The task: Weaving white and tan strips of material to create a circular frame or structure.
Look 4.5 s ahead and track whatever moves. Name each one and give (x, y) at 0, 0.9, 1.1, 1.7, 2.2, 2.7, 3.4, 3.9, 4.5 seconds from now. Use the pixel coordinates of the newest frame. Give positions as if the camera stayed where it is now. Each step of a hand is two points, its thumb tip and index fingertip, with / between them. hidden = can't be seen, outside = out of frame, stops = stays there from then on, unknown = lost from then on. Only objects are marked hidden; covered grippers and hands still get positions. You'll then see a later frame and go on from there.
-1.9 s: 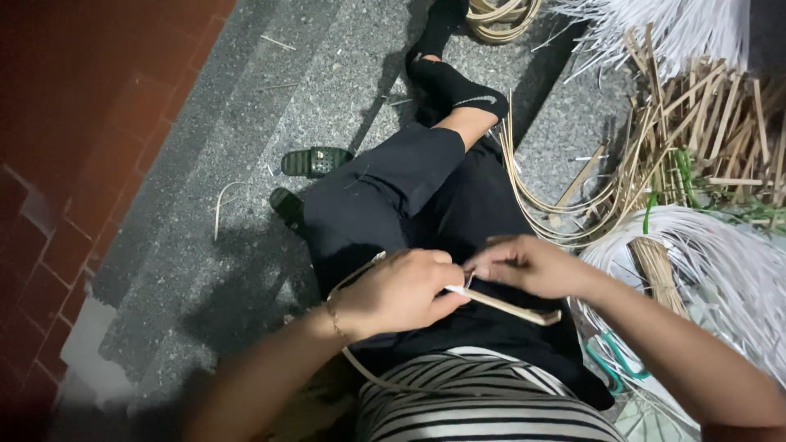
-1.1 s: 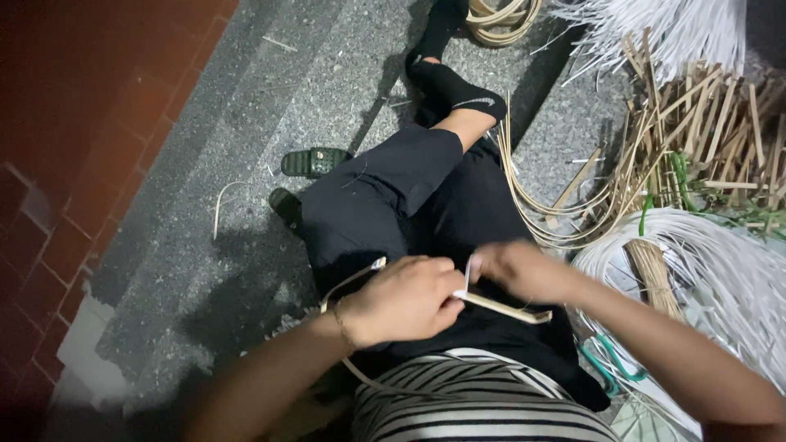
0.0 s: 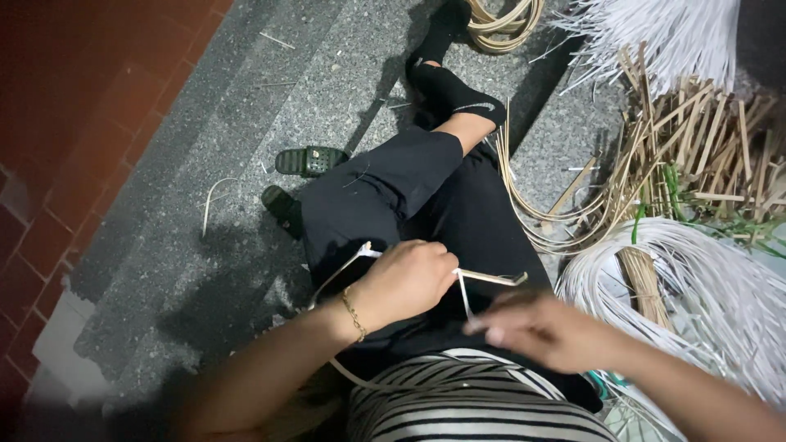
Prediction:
bent tan strip frame: (464, 274) (477, 334) (461, 290) (465, 299) (465, 317) (452, 320) (366, 272) (369, 280) (358, 272)
white wrapping strip: (464, 297) (519, 322) (473, 277) (459, 318) (462, 292) (457, 297) (456, 320) (466, 298) (455, 310)
left hand: (455, 278)/(447, 279) (464, 333)/(452, 323) (452, 299)/(439, 294) (454, 300)/(449, 297) (455, 318)/(451, 314) (452, 325)/(441, 317) (451, 298)/(445, 301) (456, 316)/(450, 314) (447, 295)/(441, 296)
right hand: (493, 329)/(476, 324) (481, 318)/(487, 344) (489, 287)/(489, 299) (473, 336)/(459, 332) (473, 301)/(466, 309) (476, 292)/(467, 296) (469, 340)/(470, 344) (470, 305)/(462, 310) (475, 322)/(462, 325)

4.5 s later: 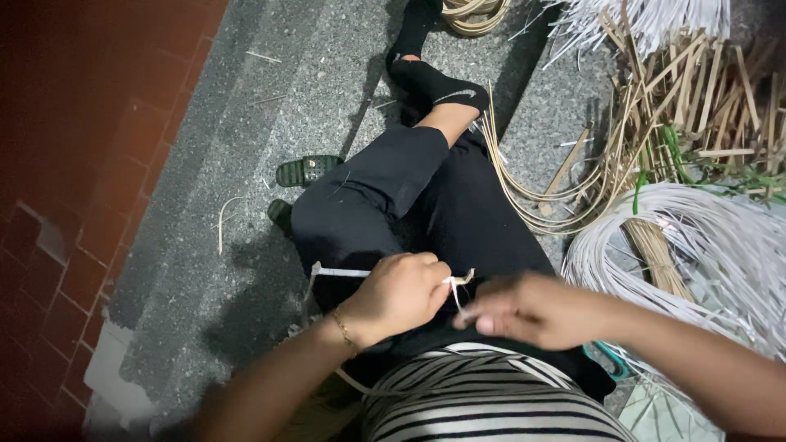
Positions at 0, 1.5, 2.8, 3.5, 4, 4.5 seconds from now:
bent tan strip frame: (356, 274) (287, 231) (325, 222) (374, 350) (353, 262) (361, 262)
white wrapping strip: (457, 301) (419, 152) (376, 189) (396, 205) (458, 186) (447, 184)
left hand: (448, 287)/(442, 289) (394, 212)/(390, 206) (423, 231)/(419, 220) (403, 260)/(408, 267) (436, 246)/(433, 242) (444, 260)/(440, 261)
right hand: (477, 312)/(466, 315) (454, 237)/(440, 210) (427, 242)/(416, 216) (423, 288)/(421, 294) (447, 222)/(446, 231) (446, 218)/(452, 234)

